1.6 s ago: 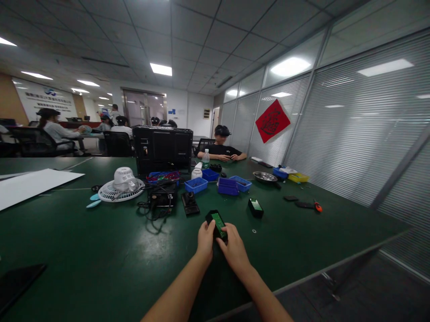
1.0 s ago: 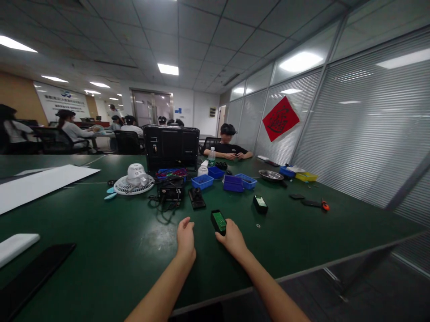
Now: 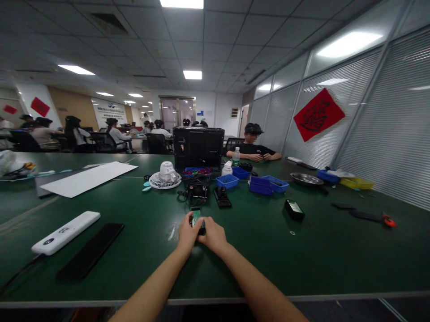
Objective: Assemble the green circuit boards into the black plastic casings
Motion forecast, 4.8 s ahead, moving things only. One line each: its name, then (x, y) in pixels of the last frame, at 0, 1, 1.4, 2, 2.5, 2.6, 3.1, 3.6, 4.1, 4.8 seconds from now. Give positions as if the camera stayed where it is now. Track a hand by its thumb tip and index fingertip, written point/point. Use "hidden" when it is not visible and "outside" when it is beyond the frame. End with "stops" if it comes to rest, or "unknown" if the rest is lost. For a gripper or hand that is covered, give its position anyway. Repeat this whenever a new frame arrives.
black plastic casing: (197, 221) (187, 220) (187, 218) (173, 215) (171, 219) (171, 218) (168, 218) (169, 216) (171, 217) (173, 218)
green circuit board: (196, 218) (187, 218) (187, 217) (179, 213) (177, 216) (178, 214) (187, 218) (198, 222) (197, 221) (236, 206)
left hand: (199, 219)/(193, 213) (182, 217)/(181, 215) (178, 216)/(177, 214) (171, 209)/(177, 211) (168, 212)/(174, 216) (167, 212)/(174, 216) (162, 214)/(168, 216) (168, 213)/(176, 213) (169, 211)/(178, 211) (172, 214)/(179, 213)
right hand: (197, 235)/(201, 221) (192, 244)/(193, 219) (182, 230)/(192, 208) (176, 223)/(177, 212) (182, 222)/(178, 225) (183, 221)/(180, 223) (195, 219)/(196, 223) (211, 222)/(210, 224) (195, 227)/(202, 225) (237, 209)/(235, 210)

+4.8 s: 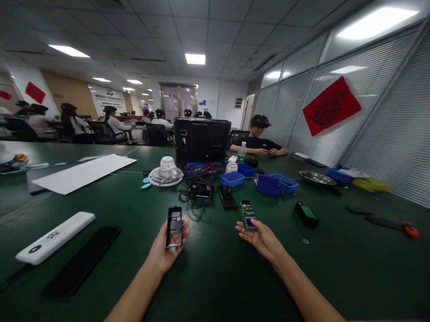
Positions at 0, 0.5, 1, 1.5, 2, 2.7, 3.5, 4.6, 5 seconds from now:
black plastic casing: (174, 227) (175, 228) (176, 228) (191, 214) (187, 218) (187, 218) (187, 216) (228, 225) (254, 219)
green circuit board: (247, 216) (275, 216) (283, 216) (244, 214) (199, 213) (199, 216) (195, 215) (230, 224) (256, 218)
left hand: (173, 223)/(182, 221) (176, 224)/(183, 222) (176, 225)/(183, 222) (185, 207)/(196, 212) (187, 210)/(196, 212) (192, 213)/(194, 210) (189, 211)/(195, 213) (185, 213)/(189, 219) (188, 214)/(190, 221)
right hand: (248, 219)/(246, 219) (278, 217)/(277, 216) (288, 221)/(282, 218) (249, 217)/(249, 213) (202, 216)/(208, 209) (199, 223)/(204, 213) (195, 229)/(196, 216) (231, 234)/(233, 215) (254, 224)/(260, 211)

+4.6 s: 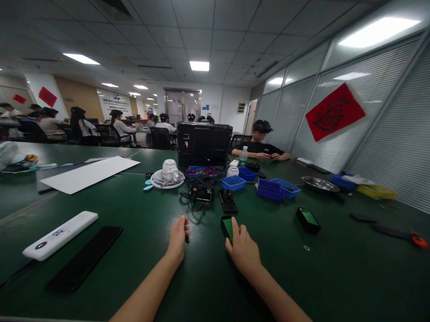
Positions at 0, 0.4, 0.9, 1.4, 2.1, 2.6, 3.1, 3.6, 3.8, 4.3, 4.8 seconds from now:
black plastic casing: (226, 228) (253, 223) (269, 221) (273, 222) (269, 217) (297, 220) (298, 224) stops
green circuit board: (229, 227) (255, 221) (271, 218) (274, 219) (271, 216) (299, 219) stops
black plastic casing: (308, 221) (308, 221) (308, 221) (308, 221) (308, 221) (308, 221) (306, 220) (300, 205) (245, 209) (207, 228) (205, 223)
green circuit board: (310, 217) (310, 217) (310, 217) (310, 217) (310, 217) (310, 217) (310, 216) (306, 205) (252, 207) (213, 229) (220, 219)
left hand: (185, 215)/(188, 221) (188, 216)/(190, 223) (189, 217)/(191, 223) (189, 218)/(191, 223) (196, 220)/(197, 225) (198, 221)/(198, 226) (198, 221)/(197, 226) (203, 221)/(202, 224) (222, 219)/(223, 219) (210, 216)/(217, 222) (206, 214)/(211, 219)
right hand: (230, 237)/(232, 218) (253, 228)/(260, 215) (278, 219)/(287, 216) unknown

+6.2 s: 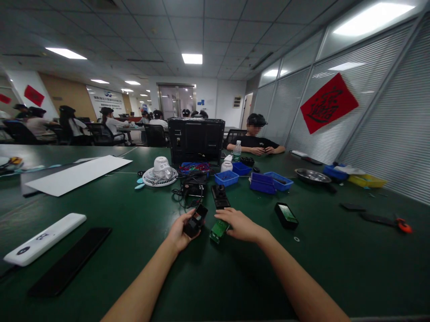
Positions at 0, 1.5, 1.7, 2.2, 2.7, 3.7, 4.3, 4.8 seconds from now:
black plastic casing: (195, 221) (242, 230) (259, 232) (281, 227) (287, 226) (270, 226) (280, 227) (275, 222)
green circuit board: (219, 230) (251, 225) (270, 223) (295, 217) (303, 224) (300, 223) (294, 221) (290, 223)
left hand: (193, 215)/(194, 208) (249, 225)/(248, 218) (257, 230)/(254, 218) (279, 238)/(279, 225) (269, 232)/(269, 227) (265, 219)/(271, 221) (279, 217)/(286, 221) (284, 222)/(284, 220)
right hand: (230, 231)/(215, 218) (247, 225)/(253, 226) (269, 218)/(273, 222) (294, 215)/(304, 218) (312, 219)/(316, 226) (306, 222)/(312, 223) (301, 224)/(302, 234) (291, 229)/(293, 235)

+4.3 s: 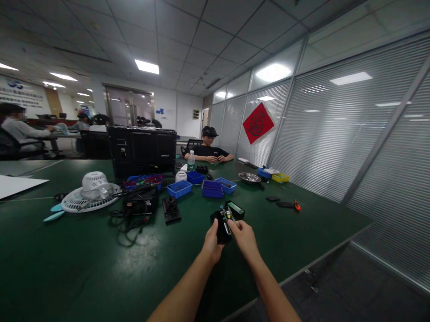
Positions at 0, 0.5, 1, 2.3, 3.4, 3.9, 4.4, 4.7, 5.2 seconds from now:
black plastic casing: (236, 211) (236, 211) (236, 211) (236, 211) (236, 211) (232, 209) (219, 217) (172, 236) (163, 237)
green circuit board: (236, 208) (236, 208) (236, 208) (236, 208) (236, 208) (226, 210) (207, 218) (132, 251) (113, 249)
black plastic casing: (218, 227) (214, 224) (213, 223) (119, 263) (102, 266) (103, 263) (96, 267) stops
green circuit board: (226, 219) (224, 222) (221, 223) (128, 255) (106, 257) (106, 256) (99, 259) stops
left hand: (216, 219)/(223, 220) (218, 222)/(221, 220) (217, 222)/(220, 222) (90, 285)/(87, 275) (82, 272)/(77, 261) (79, 274)/(75, 261) (75, 281)/(70, 268) (152, 243)/(156, 242) (152, 230)/(162, 231)
right hand: (230, 221)/(232, 230) (223, 227)/(226, 232) (221, 228)/(224, 223) (113, 278)/(127, 247) (146, 254)/(160, 231) (230, 215)/(241, 209) (214, 224)/(224, 220) (167, 247)/(175, 239) (155, 253)/(163, 243)

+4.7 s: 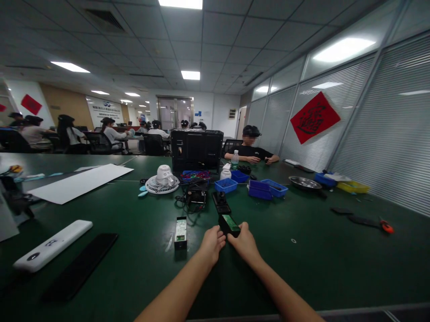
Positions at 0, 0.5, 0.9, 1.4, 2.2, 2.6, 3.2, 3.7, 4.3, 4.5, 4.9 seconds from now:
black plastic casing: (228, 226) (221, 225) (219, 224) (217, 222) stops
green circuit board: (230, 223) (223, 222) (223, 222) (226, 216) (238, 225) (244, 221) (225, 216) stops
left hand: (219, 226)/(221, 227) (216, 216)/(224, 219) (216, 214)/(221, 219) (213, 212)/(219, 218) (212, 212)/(219, 218) (213, 213)/(219, 218) (217, 215)/(222, 214) (220, 216)/(223, 215) stops
right hand: (231, 233)/(237, 228) (223, 235)/(228, 228) (226, 230)/(222, 231) (233, 221)/(230, 225) (236, 230)/(240, 218) (243, 224)/(247, 216) (225, 224)/(229, 210) (226, 222)/(230, 210) (226, 224)/(229, 212) stops

